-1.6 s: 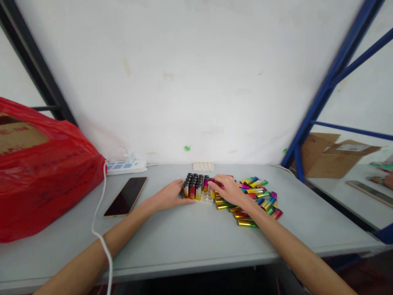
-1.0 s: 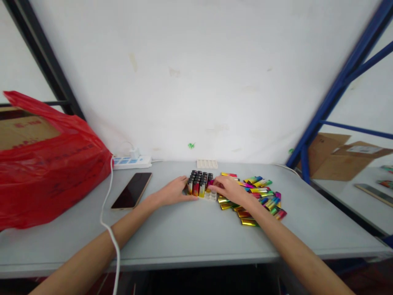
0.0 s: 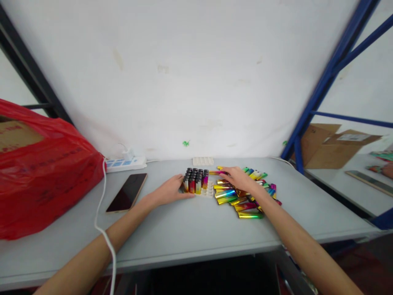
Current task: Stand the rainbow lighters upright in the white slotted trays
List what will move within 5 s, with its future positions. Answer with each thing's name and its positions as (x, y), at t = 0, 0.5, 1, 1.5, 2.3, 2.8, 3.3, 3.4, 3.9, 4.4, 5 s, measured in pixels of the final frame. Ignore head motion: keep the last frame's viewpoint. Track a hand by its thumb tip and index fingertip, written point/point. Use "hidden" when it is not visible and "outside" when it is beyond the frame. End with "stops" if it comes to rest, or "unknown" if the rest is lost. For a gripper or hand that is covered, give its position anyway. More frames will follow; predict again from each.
pink and gold lighter: (217, 173) (225, 172) (224, 166) (223, 170) (222, 171) (226, 170) (218, 170) (216, 173) (211, 184) (206, 184) (205, 185)
right hand: (219, 174)/(217, 175) (222, 161)/(222, 169) (219, 163)/(219, 170) (214, 169)/(217, 176) (213, 171)/(221, 178) (217, 167)/(226, 176) (213, 170)/(217, 178) (210, 174)/(217, 181) (205, 185)/(211, 188) (202, 188)/(209, 189) (235, 169)/(233, 165)

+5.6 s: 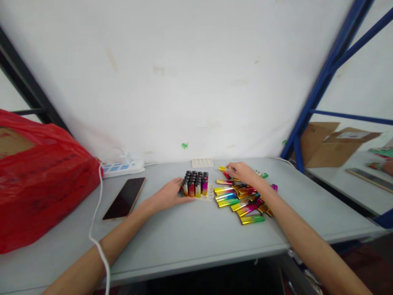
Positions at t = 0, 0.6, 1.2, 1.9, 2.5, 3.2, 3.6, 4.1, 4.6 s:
silver and gold lighter: (232, 170) (224, 169) (220, 175) (212, 188) (204, 190) stops
right hand: (226, 171)/(225, 170) (222, 160)/(218, 167) (217, 166)/(223, 179) (208, 181)/(214, 186) (210, 180)/(216, 186) (227, 169)/(225, 167) (217, 171)/(221, 176) (219, 168)/(220, 170) (217, 167)/(219, 178)

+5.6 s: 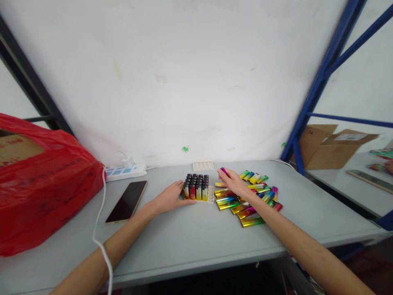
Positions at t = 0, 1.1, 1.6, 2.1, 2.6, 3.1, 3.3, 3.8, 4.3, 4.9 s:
pink and gold lighter: (225, 172) (216, 176) (212, 182) (212, 182) (212, 182) (212, 182) (212, 182) (212, 182) hidden hidden
red and gold lighter: hidden hidden hidden (222, 184) (226, 171) (226, 174) (226, 176) (221, 171) (213, 183) (212, 185)
right hand: (217, 170)/(220, 179) (212, 177)/(217, 184) (212, 183)/(214, 185) (222, 186)/(222, 187) (222, 168)/(227, 173) (222, 164)/(226, 180) (223, 167)/(229, 181) (217, 170)/(216, 176) (210, 183)/(213, 187) (224, 182)/(217, 180)

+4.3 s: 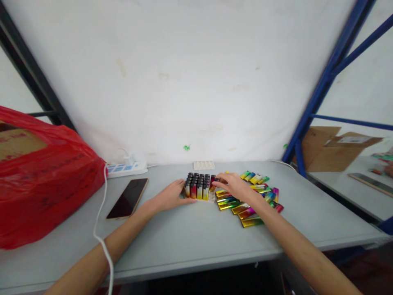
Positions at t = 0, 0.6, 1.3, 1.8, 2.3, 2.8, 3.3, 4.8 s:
red and gold lighter: hidden hidden (228, 172) (226, 172) (226, 177) (221, 173) (214, 186) (212, 187)
right hand: (211, 183)/(214, 186) (225, 181)/(218, 179) (220, 173)/(224, 175) (218, 169)/(222, 178) (218, 176)/(228, 183) (217, 173)/(218, 178) (210, 185)/(219, 191) (238, 176)/(239, 170)

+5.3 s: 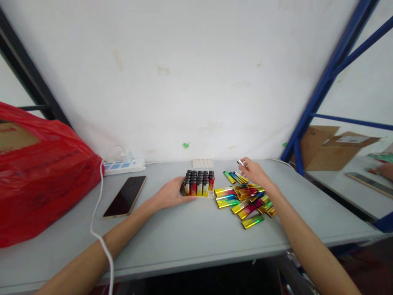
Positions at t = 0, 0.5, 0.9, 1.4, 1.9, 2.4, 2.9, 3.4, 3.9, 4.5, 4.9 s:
silver and gold lighter: (242, 165) (229, 170) (227, 170) (230, 168) (218, 184) (214, 185) (212, 187) (212, 187) (212, 187) (212, 187) hidden
silver and gold lighter: hidden hidden hidden hidden hidden (241, 178) (235, 171) (235, 167) (227, 168) (221, 175) (213, 188)
right hand: (239, 167)/(237, 165) (222, 169)/(232, 178) (219, 169)/(226, 177) (222, 166)/(230, 176) (213, 177)/(225, 186) (211, 187)/(214, 189) (229, 167)/(229, 170) (232, 168)/(232, 171) (219, 167)/(229, 179) (215, 174)/(221, 181) (209, 186)/(219, 191)

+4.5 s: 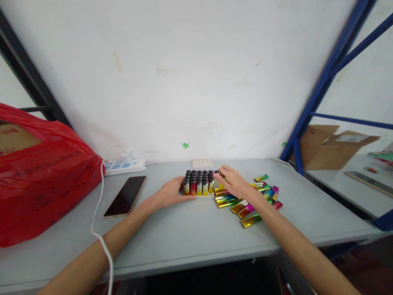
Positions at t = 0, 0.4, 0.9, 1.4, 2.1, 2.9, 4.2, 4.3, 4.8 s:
white slotted tray with lighters: (200, 191) (200, 191) (200, 191) (200, 191) (208, 168) stops
white slotted tray: (203, 163) (203, 163) (203, 163) (201, 164) (215, 178) (204, 184) (208, 188) stops
silver and gold lighter: (205, 188) (205, 188) (205, 188) (206, 189) (213, 165) stops
silver and gold lighter: (220, 175) (213, 188) (211, 189) (211, 189) (218, 165) stops
green and gold lighter: (226, 176) (226, 176) (226, 176) (226, 176) (226, 175) (226, 174) (225, 168) (227, 171) (221, 172)
left hand: (196, 198)/(192, 184) (196, 198)/(192, 184) (196, 198)/(191, 185) (196, 197)/(191, 185) (206, 175)/(197, 170) (200, 194)/(195, 183) (200, 199)/(196, 183) stops
right hand: (214, 174)/(221, 181) (208, 185)/(219, 190) (209, 191)/(217, 192) (209, 169)/(207, 167) (226, 184)/(226, 187) (226, 178)/(228, 173) (219, 166)/(225, 176) (218, 168)/(228, 178) (216, 171)/(220, 178)

